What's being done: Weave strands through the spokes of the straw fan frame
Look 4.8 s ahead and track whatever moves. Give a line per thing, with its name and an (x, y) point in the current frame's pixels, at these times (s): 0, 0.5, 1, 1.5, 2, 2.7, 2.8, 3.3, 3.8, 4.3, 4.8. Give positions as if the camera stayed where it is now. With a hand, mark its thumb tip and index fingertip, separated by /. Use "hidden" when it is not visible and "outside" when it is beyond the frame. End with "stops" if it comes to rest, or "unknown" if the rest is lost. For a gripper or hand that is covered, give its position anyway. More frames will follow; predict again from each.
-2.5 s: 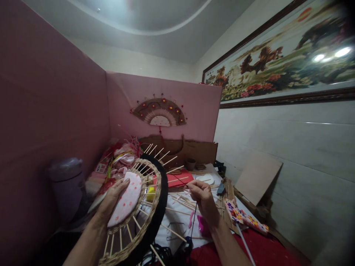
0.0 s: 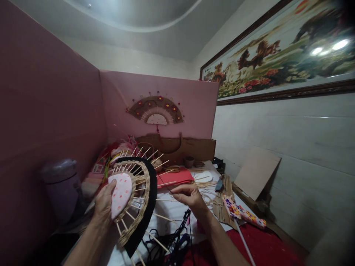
straw fan frame with spokes: (134, 199) (133, 197) (133, 194) (139, 187) (131, 180) (128, 178) (129, 176) (133, 167) (139, 159) (128, 162) (122, 159)
tangled black yarn strand: (173, 242) (172, 243) (172, 245) (170, 245) (169, 243) (168, 242) (169, 240) (175, 236) stops
right hand: (173, 195)/(170, 194) (173, 196)/(170, 196) (165, 207)/(161, 206) (168, 196)/(166, 194) (169, 197)/(167, 200) (174, 194)/(171, 197) (176, 191)/(174, 195) (183, 180)/(181, 184) (175, 185)/(173, 187) (175, 188)/(172, 191) (178, 192)/(179, 198)

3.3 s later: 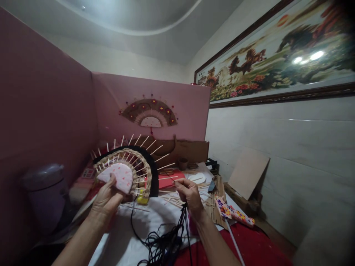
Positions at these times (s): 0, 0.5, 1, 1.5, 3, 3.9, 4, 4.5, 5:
straw fan frame with spokes: (125, 171) (132, 162) (120, 166) (114, 163) (125, 166) (131, 166) (132, 166) (133, 165) (127, 165)
left hand: (114, 175)/(117, 168) (119, 166)/(122, 160) (110, 171)/(109, 165) (104, 171)/(103, 164) (119, 172)/(119, 164) (119, 171)/(119, 163) (121, 171)/(120, 163) (129, 171)/(135, 166) (134, 176)/(136, 168)
right hand: (175, 183)/(174, 187) (168, 189)/(166, 190) (168, 192)/(165, 195) (171, 195)/(172, 202) (165, 190)/(161, 193) (161, 197)/(154, 195) (161, 196)/(154, 195) (162, 195)/(156, 195) (168, 188)/(165, 191)

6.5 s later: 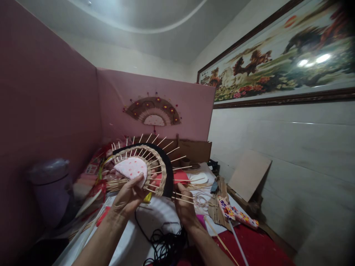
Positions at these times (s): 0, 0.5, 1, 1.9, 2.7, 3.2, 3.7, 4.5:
straw fan frame with spokes: (142, 166) (144, 166) (149, 170) (142, 171) (148, 173) (147, 175) (148, 177) (149, 180)
tangled black yarn strand: (168, 242) (168, 243) (169, 242) (170, 239) (173, 238) (172, 238) (174, 237) (171, 240)
left hand: (143, 177)/(146, 169) (147, 178)/(150, 169) (147, 179)/(148, 173) (141, 176)/(140, 173) (142, 177)/(143, 173) (142, 178)/(142, 175) unknown
right hand: (171, 190)/(169, 194) (170, 190)/(167, 196) (175, 184)/(173, 189) (189, 179)/(191, 178) (183, 179)/(182, 184) (187, 176)/(188, 183) (190, 175)/(192, 181) (176, 182)/(177, 187)

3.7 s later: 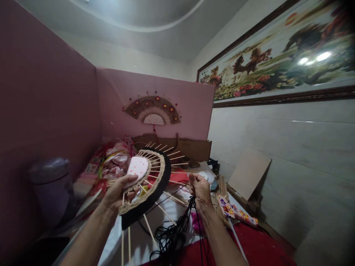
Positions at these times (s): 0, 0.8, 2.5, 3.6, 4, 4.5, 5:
straw fan frame with spokes: (148, 176) (149, 179) (141, 184) (150, 171) (154, 168) (150, 169) (151, 174)
tangled black yarn strand: (174, 235) (171, 238) (174, 237) (167, 232) (167, 237) (167, 238) hidden
right hand: (190, 174)/(191, 180) (176, 180)/(176, 186) (175, 182)/(177, 186) (171, 186)/(170, 192) (159, 210)/(155, 212) (155, 208)/(157, 189) unknown

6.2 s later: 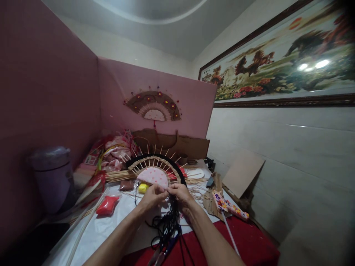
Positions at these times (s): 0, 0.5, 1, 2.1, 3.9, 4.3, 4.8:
tangled black yarn strand: (167, 222) (159, 198) (141, 192) (140, 190) (138, 199) (139, 198) (137, 201)
blue-handled thread snips: (166, 250) (166, 250) (166, 250) (201, 185) (193, 188) stops
left hand: (170, 192)/(164, 194) (165, 186)/(165, 187) (136, 173)/(134, 174) (134, 174)/(132, 174) (141, 171)/(140, 176) (144, 173)/(143, 176) (143, 174)/(141, 180)
right hand: (166, 188)/(168, 190) (167, 182)/(167, 187) (180, 211)/(172, 210) (209, 187)/(207, 184) (155, 256)/outside (156, 199)/(157, 198) (154, 196)/(157, 197)

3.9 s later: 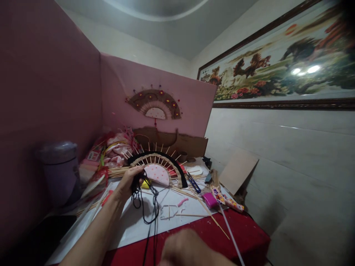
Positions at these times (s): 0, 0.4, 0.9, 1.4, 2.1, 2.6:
tangled black yarn strand: (142, 192) (143, 192) (141, 194) (147, 203) (141, 192) (144, 197)
left hand: (145, 166)/(143, 171) (148, 168)/(147, 171) (147, 169)/(145, 175) (164, 181)/(162, 183) (131, 160)/(132, 165) (145, 162)/(145, 166)
right hand: (161, 242)/(167, 253) (159, 193)/(159, 192) (157, 189)/(160, 190) (163, 178)/(162, 184) (173, 175)/(172, 181) (153, 190)/(152, 191)

